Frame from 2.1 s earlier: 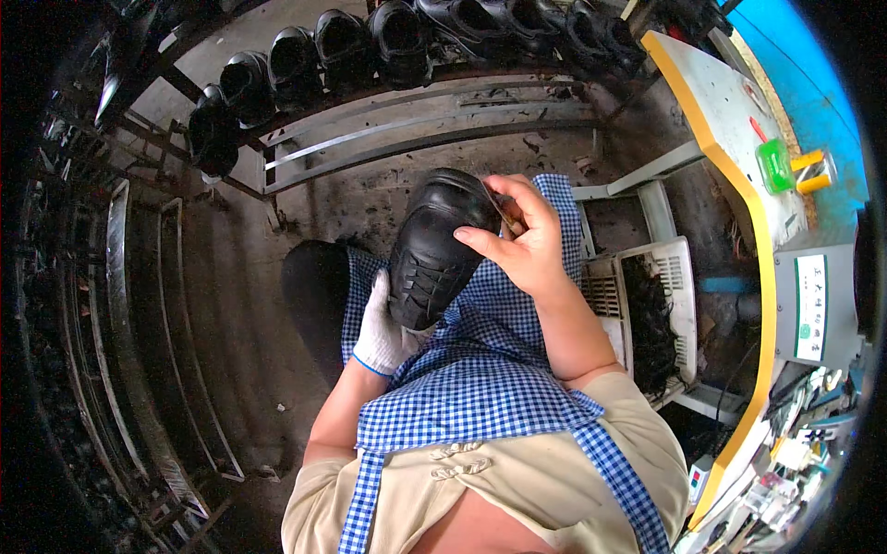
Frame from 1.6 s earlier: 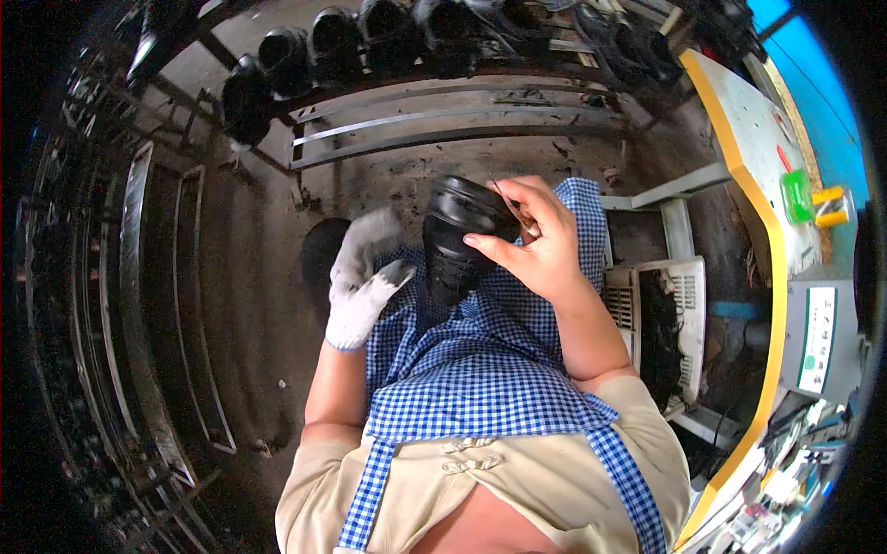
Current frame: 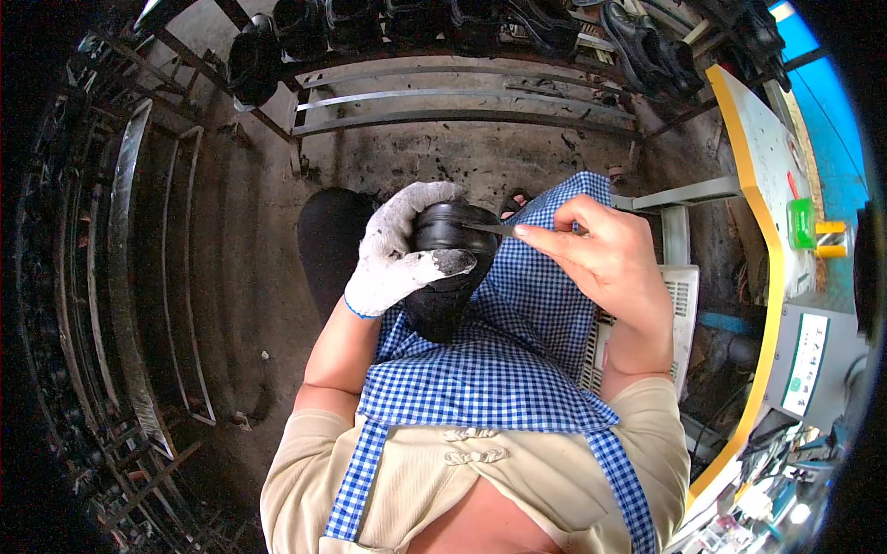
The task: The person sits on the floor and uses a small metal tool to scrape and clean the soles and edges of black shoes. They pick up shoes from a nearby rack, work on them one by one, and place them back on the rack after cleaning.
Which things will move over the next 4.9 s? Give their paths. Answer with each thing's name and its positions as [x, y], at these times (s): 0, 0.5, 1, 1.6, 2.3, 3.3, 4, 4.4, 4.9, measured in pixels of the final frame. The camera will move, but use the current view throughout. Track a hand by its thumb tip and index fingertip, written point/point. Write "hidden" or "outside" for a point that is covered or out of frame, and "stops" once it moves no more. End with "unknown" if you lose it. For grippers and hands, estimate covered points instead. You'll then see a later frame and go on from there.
black leather shoe: [449, 270] [450, 269] [450, 267] [450, 268] [444, 260] [513, 182] [704, 148] [695, 126] [684, 90]
small metal scraper knife with yellow handle: [504, 231] [511, 227] [512, 229] [507, 225] [530, 203] [619, 215] hidden hidden hidden
left hand: [467, 263]/[452, 195] [471, 262]/[455, 194] [465, 259]/[451, 192] [468, 258]/[452, 193] [451, 243]/[433, 179] [373, 152]/[394, 143] [359, 151]/[367, 141] [377, 156]/[383, 147] [380, 160]/[385, 154]
right hand: [547, 247]/[522, 233] [553, 245]/[531, 233] [551, 244]/[534, 233] [547, 241]/[529, 229] [528, 222]/[525, 191] [573, 242]/[581, 211] [688, 165]/[712, 194] [689, 145]/[714, 170] [675, 108]/[692, 126]

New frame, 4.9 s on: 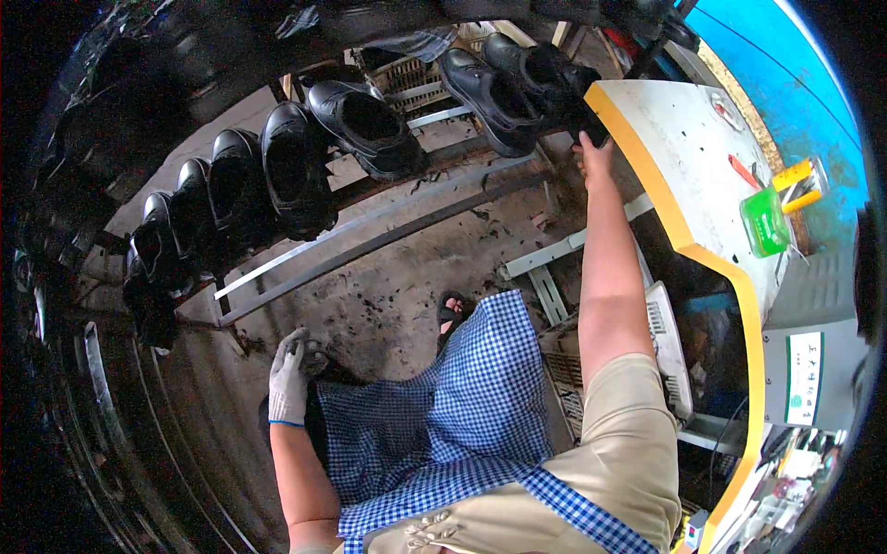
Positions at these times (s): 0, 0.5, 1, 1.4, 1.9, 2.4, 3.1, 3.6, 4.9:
black leather shoe: [529, 75] [527, 74] [566, 134] [495, 332] [341, 408] [327, 472] [358, 485] [360, 479] [364, 385]
small metal scraper knife with yellow handle: hidden hidden [593, 155] [546, 277] [460, 437] [437, 434] [382, 422] [401, 414] hidden
left hand: [299, 341]/[303, 330] [305, 345]/[308, 330] [309, 341]/[315, 324] [332, 351]/[337, 330] [305, 376]/[279, 349] [331, 433]/[301, 369] [369, 441]/[348, 382] [367, 435]/[345, 379] [288, 367]/[287, 340]
right hand: [579, 130]/[605, 136] [544, 106]/[560, 86] [575, 171]/[596, 165] [539, 368]/[563, 353] [459, 441]/[457, 425] [461, 419]/[456, 403] [422, 425]/[384, 426] [449, 419]/[412, 419] [426, 444]/[434, 330]

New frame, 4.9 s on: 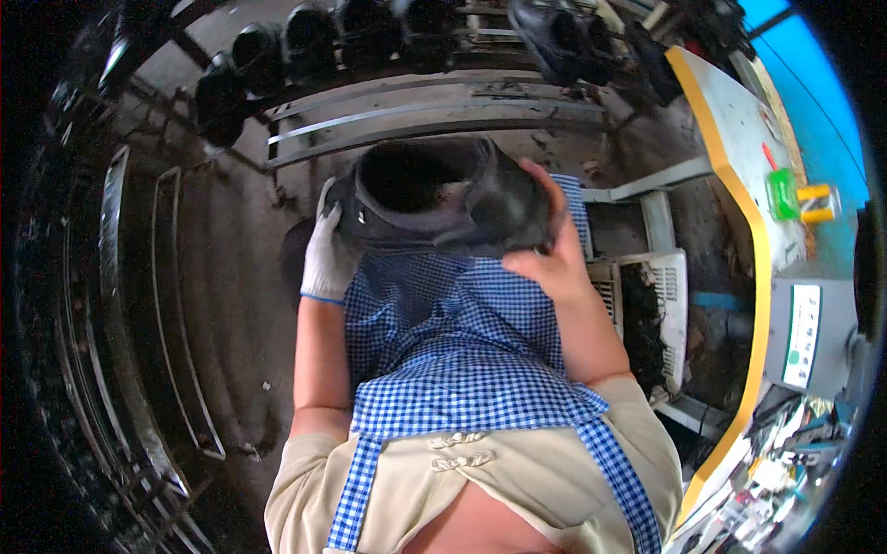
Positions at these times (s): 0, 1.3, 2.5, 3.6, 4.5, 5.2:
black leather shoe: [441, 201] [409, 207] [376, 167] [642, 117] [621, 53] [621, 53]
black leather shoe: [596, 48] [596, 48] [596, 48] [596, 48] [581, 25] [628, 173]
small metal scraper knife with yellow handle: hidden [481, 203] [444, 264] hidden hidden [645, 156]
left hand: [333, 204]/[339, 181] [420, 228]/[430, 203] [375, 180]/[373, 159] [365, 211]/[371, 197] [375, 221]/[377, 209] [426, 227]/[429, 197]
right hand: [497, 269]/[524, 165] [465, 213]/[463, 183] [427, 270]/[427, 248] [625, 161]/[657, 166] [580, 70]/[596, 56] [615, 161]/[611, 165]

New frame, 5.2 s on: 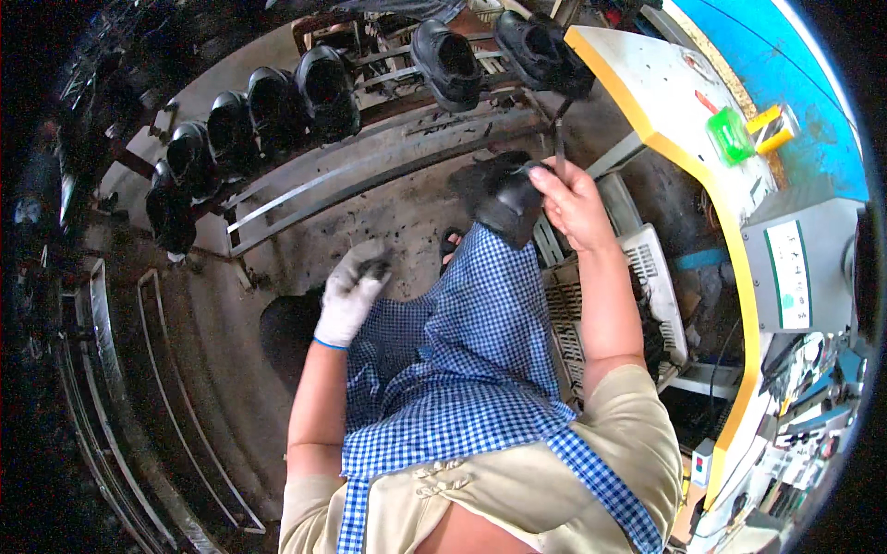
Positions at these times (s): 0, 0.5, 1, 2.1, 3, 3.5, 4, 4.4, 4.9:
black leather shoe: [502, 197] [336, 278] [329, 309] [307, 315] [319, 354] [322, 381] [344, 400] [372, 396] [362, 389]
small metal scraper knife with yellow handle: [560, 155] [481, 203] [383, 267] [422, 213] [423, 383] [441, 291] [398, 333] [424, 339] [442, 271]
left hand: [382, 275]/[379, 247] [399, 292]/[307, 235] [394, 312]/[318, 249] [391, 302]/[312, 258] [288, 287]/[290, 263] [321, 316]/[293, 278] [367, 340]/[344, 287] [406, 348]/[395, 297] [380, 346]/[363, 296]
right hand: [530, 171]/[530, 174] [409, 220]/[412, 213] [380, 274]/[373, 260] [398, 260]/[394, 231] [434, 376]/[430, 367] [416, 305]/[402, 295] [413, 300]/[382, 310] [443, 318]/[431, 309] [425, 291]/[418, 276]

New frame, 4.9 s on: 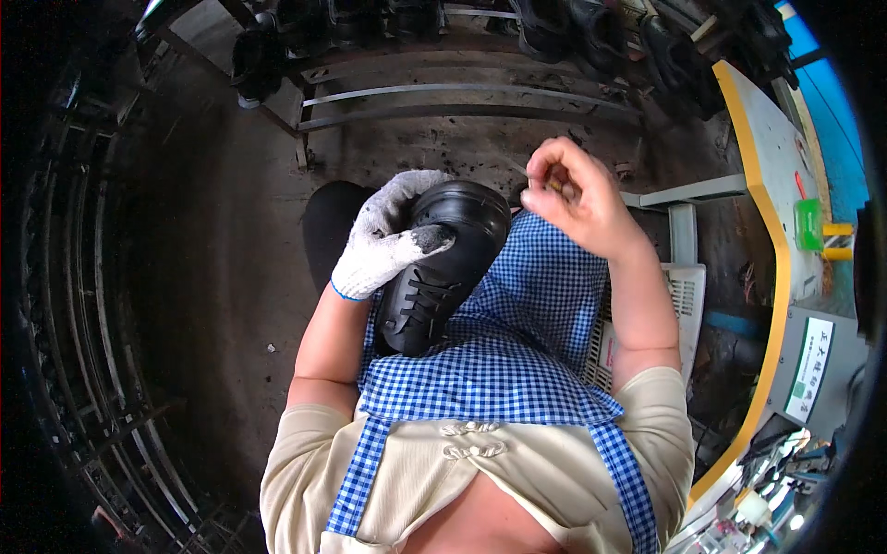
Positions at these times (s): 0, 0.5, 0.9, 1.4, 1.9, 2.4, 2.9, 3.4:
black leather shoe: [441, 266] [440, 262] [434, 263] [432, 260] [379, 211] [386, 211] [426, 186] [568, 147]
small metal scraper knife with yellow handle: [557, 184] [485, 207] [474, 201] [490, 198] [514, 252] [495, 288] [590, 256] [658, 231]
left hand: [450, 239]/[445, 181] [443, 237]/[432, 174] [437, 235]/[423, 177] [432, 230]/[416, 176] [283, 151]/[325, 126] [287, 157]/[334, 124] [332, 185]/[322, 155] [359, 132]/[381, 121]
right hand: [528, 199]/[529, 179] [518, 232]/[494, 202] [510, 225]/[483, 199] [527, 219]/[501, 196] [488, 276]/[498, 208] [467, 300]/[473, 228] [506, 255]/[515, 185] [603, 226]/[609, 207]

